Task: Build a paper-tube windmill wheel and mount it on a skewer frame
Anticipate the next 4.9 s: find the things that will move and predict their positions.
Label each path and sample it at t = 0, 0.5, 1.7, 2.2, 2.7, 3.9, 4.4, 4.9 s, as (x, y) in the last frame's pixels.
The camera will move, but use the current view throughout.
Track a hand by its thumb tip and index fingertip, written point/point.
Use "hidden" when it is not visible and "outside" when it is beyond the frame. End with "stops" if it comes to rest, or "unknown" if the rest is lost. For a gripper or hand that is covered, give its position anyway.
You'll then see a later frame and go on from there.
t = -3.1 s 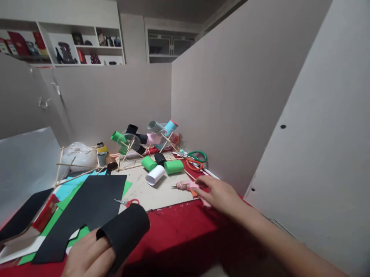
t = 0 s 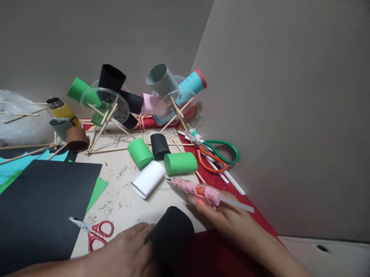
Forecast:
large black paper tube: (171, 233) (171, 231) (166, 228) (166, 230) (171, 211) (177, 190) (176, 192) (174, 191)
pink hot glue gun: (198, 192) (194, 189) (191, 190) (199, 200) hidden hidden hidden (214, 209)
left hand: (160, 263)/outside (169, 270)/(160, 272) (152, 249)/(156, 261) (157, 256)/(161, 255) (166, 250)/(174, 235) (174, 224)/(176, 213) (157, 178)/(164, 171) (155, 176)/(162, 172)
right hand: (196, 197)/(185, 202) (191, 194)/(182, 198) (184, 193)/(177, 190) (195, 203)/(182, 194) unknown

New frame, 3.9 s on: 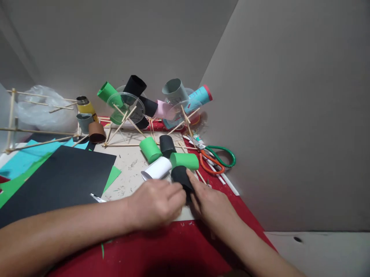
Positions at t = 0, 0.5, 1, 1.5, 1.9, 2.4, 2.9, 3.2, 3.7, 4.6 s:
large black paper tube: (182, 180) (180, 184) (178, 184) (179, 184) (177, 183) (178, 185) (178, 183) (181, 183) (175, 183) (171, 185)
left hand: (180, 201)/(181, 195) (166, 169)/(172, 164) (164, 167)/(170, 165) (165, 168)/(172, 167) (164, 167)/(172, 165) (166, 172)/(177, 165) (158, 203)/(159, 196) (159, 189)/(160, 187) (155, 185)/(159, 185) (155, 184)/(156, 181)
right hand: (194, 191)/(185, 171) (192, 190)/(182, 169) (190, 193)/(182, 170) (184, 197)/(177, 168) (181, 193)/(174, 167) (176, 202)/(173, 168) (174, 200)/(174, 165) (202, 154)/(195, 149) (176, 153)/(177, 151) (174, 155)/(175, 154)

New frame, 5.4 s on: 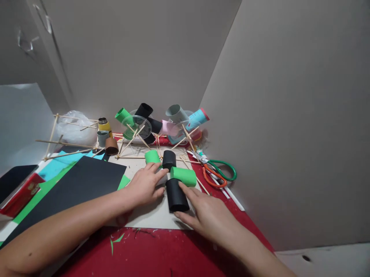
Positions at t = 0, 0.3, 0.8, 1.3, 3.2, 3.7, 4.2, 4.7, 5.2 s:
large black paper tube: (176, 195) (173, 194) (173, 195) (175, 195) (186, 195) (186, 179) (189, 175) (185, 182) (180, 178)
clear lid wheel with green, white and black tubes: (168, 172) (165, 173) (165, 169) (167, 170) (172, 170) (167, 159) (164, 156) (160, 162) (157, 162)
left hand: (162, 188)/(168, 172) (158, 181)/(163, 175) (164, 183)/(170, 178) (165, 185)/(170, 179) (157, 173)/(154, 171) (157, 169)/(156, 166) (153, 170)/(153, 168) (149, 179)/(151, 173) (146, 179)/(153, 173)
right hand: (180, 211)/(178, 182) (171, 206)/(171, 182) (167, 206)/(169, 183) (175, 209)/(172, 183) unknown

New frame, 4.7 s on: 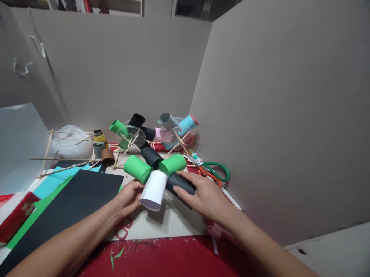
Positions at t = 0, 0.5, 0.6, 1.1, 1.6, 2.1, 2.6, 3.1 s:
large black paper tube: (182, 188) (177, 183) (176, 182) (174, 172) (178, 181) (178, 186) (175, 187) (173, 176)
clear lid wheel with green, white and black tubes: (156, 170) (153, 170) (152, 168) (147, 163) (150, 168) (151, 172) (149, 172) (146, 168)
left hand: (147, 188)/(148, 182) (144, 188)/(150, 181) (144, 187)/(151, 180) (141, 181)/(148, 176) (144, 188)/(152, 182) (144, 191)/(154, 184) (143, 191)/(155, 186) (142, 189)/(148, 184)
right hand: (177, 187)/(174, 174) (172, 185)/(170, 177) (172, 184)/(170, 173) (207, 181)/(202, 175) (177, 197)/(176, 195) (170, 193)/(172, 204) (166, 194)/(170, 203) (193, 200)/(189, 199)

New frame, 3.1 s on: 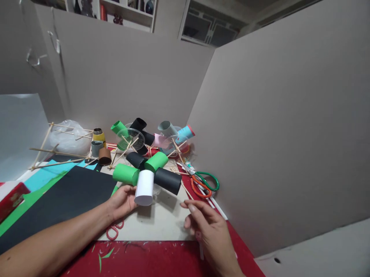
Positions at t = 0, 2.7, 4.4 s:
large black paper tube: (168, 181) (133, 246) (185, 163)
clear lid wheel with green, white and black tubes: (143, 170) (158, 213) (159, 160)
left hand: (137, 190)/(143, 186) (167, 168)/(172, 154) (156, 181)/(158, 181)

